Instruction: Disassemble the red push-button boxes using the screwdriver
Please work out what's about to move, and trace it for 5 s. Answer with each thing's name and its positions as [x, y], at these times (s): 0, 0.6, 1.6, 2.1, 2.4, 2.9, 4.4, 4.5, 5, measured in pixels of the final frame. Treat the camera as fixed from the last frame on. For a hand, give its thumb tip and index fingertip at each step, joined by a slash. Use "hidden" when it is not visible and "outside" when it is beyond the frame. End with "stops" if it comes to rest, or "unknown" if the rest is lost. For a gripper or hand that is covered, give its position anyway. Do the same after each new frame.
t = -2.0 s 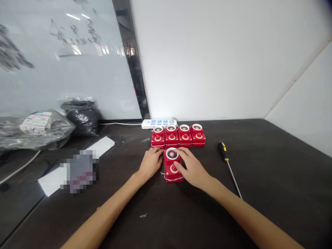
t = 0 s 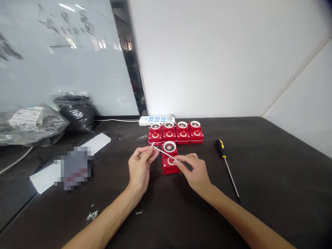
black and yellow screwdriver: [226, 160] [226, 160] [226, 160] [226, 160] [226, 160] [226, 160] [225, 159] [224, 159] [201, 145]
small T-shaped metal hammer: [162, 152] [164, 150] [172, 143] [152, 153] [135, 139] [150, 153] hidden hidden hidden
white string: [177, 160] [175, 161] [175, 161] [171, 163] [181, 153] [178, 157] [181, 165] stops
left hand: [152, 149]/[150, 150] [173, 163]/[174, 161] [169, 159]/[171, 153] [166, 156]/[167, 162] [147, 144]/[149, 151] [154, 157]/[154, 154] [163, 160]/[169, 159] [162, 158]/[167, 159] [178, 154]/[172, 144]
right hand: [177, 161]/[174, 161] [175, 161]/[175, 162] [177, 159]/[177, 162] [175, 163]/[172, 167] [185, 154]/[184, 159] [179, 160]/[178, 165] [219, 146]/[225, 147] [218, 147]/[223, 147] [210, 130]/[212, 134]

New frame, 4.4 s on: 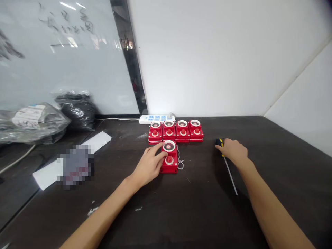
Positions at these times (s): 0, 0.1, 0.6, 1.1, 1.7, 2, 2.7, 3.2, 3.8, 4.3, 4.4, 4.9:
red push-button box: [169, 157] [169, 157] [169, 158] [165, 157] [162, 152] [158, 153] stops
black and yellow screwdriver: [224, 158] [224, 158] [200, 143] [208, 146] [209, 144] [204, 146] stops
left hand: [162, 158]/[168, 158] [161, 157]/[167, 157] [177, 152]/[172, 142] [167, 164]/[169, 146] [161, 156]/[164, 142] [156, 155]/[159, 143] [157, 157]/[161, 144] [155, 154]/[157, 143] stops
right hand: [218, 145]/[225, 146] [218, 146]/[223, 146] [210, 129]/[211, 133] [219, 137]/[225, 136] [220, 136]/[227, 133] [215, 137]/[221, 137] [217, 138]/[226, 138] [217, 140]/[225, 139] stops

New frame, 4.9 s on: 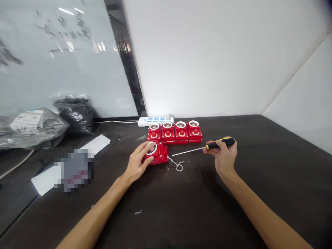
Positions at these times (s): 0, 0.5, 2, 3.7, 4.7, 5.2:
black and yellow screwdriver: [204, 147] [204, 147] [200, 146] hidden [198, 152] [199, 152]

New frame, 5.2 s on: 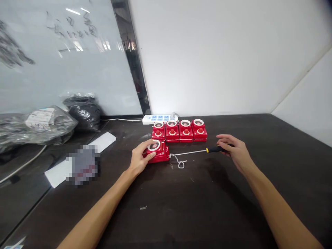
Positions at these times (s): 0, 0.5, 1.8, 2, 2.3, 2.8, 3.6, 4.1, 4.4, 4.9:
red push-button box: [157, 151] [158, 152] [158, 152] [158, 151] [158, 151] [159, 152] [163, 159] stops
black and yellow screwdriver: [204, 151] [204, 151] [203, 148] [204, 148] [204, 147] [212, 146] [211, 146] [216, 146] [219, 146] [218, 150]
left hand: [156, 152]/[155, 143] [156, 152]/[155, 143] [156, 152]/[155, 144] [156, 152]/[156, 144] [157, 153]/[156, 144] [157, 153]/[157, 144] [174, 156]/[177, 149] [178, 152]/[179, 152] [177, 155]/[178, 153] [177, 165]/[178, 165]
right hand: [219, 142]/[217, 138] [221, 142]/[217, 139] [222, 139]/[224, 138] [220, 138]/[224, 138] [219, 141]/[224, 137] [228, 136]/[233, 138] [228, 136]/[232, 138] [233, 135]/[237, 138] [235, 135]/[242, 136] [233, 136]/[240, 135]

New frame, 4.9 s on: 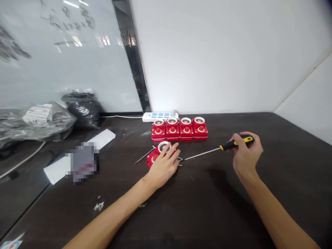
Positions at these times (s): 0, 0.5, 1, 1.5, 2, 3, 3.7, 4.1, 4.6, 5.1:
black and yellow screwdriver: [219, 148] [221, 149] [221, 149] [210, 162] [200, 167] [191, 170] stops
white string: [180, 162] [179, 162] [179, 163] [177, 162] [176, 159] [175, 158] [174, 157] [172, 160] [170, 152] [172, 152]
left hand: [177, 163]/[178, 163] [176, 158]/[180, 158] [177, 159]/[180, 159] [175, 155]/[177, 155] [177, 144]/[177, 146] [177, 144]/[177, 146] [170, 144]/[171, 147] [170, 142]/[170, 144] [167, 135]/[167, 132] [169, 138]/[169, 134]
right hand: [234, 134]/[242, 134] [236, 134]/[244, 133] [238, 134]/[247, 134] [211, 141]/[214, 138] [194, 147]/[196, 142] [178, 152]/[177, 153] [186, 147]/[186, 149] [182, 154]/[180, 156] [186, 155]/[184, 158] [183, 157]/[181, 159]

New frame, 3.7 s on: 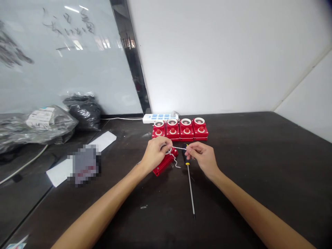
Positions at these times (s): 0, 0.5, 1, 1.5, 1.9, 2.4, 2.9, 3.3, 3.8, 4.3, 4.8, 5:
black and yellow screwdriver: [188, 169] [188, 169] [188, 169] [188, 169] [188, 169] [188, 169] [188, 169] [194, 169] [209, 149] [208, 141] [213, 139] [213, 140]
white string: [174, 158] [172, 161] [170, 153] [172, 153] [172, 154] [180, 155] [184, 141] [182, 144] stops
left hand: [170, 145]/[172, 148] [171, 143]/[171, 145] [167, 137]/[167, 134] [169, 139]/[169, 136] [171, 140]/[170, 136] [174, 142]/[173, 138] [172, 156]/[167, 138] [167, 158]/[170, 145] [160, 161]/[170, 146] [165, 164]/[167, 145] [160, 164]/[164, 148] [161, 160]/[164, 145]
right hand: [187, 148]/[187, 150] [182, 155]/[180, 156] [186, 156]/[184, 159] [183, 157]/[182, 160] [185, 157]/[183, 160] [181, 153]/[180, 156] [188, 135]/[184, 133] [189, 148]/[193, 146] [215, 128]/[214, 125] [228, 133]/[233, 126] [234, 132]/[239, 127] [235, 133]/[240, 127]

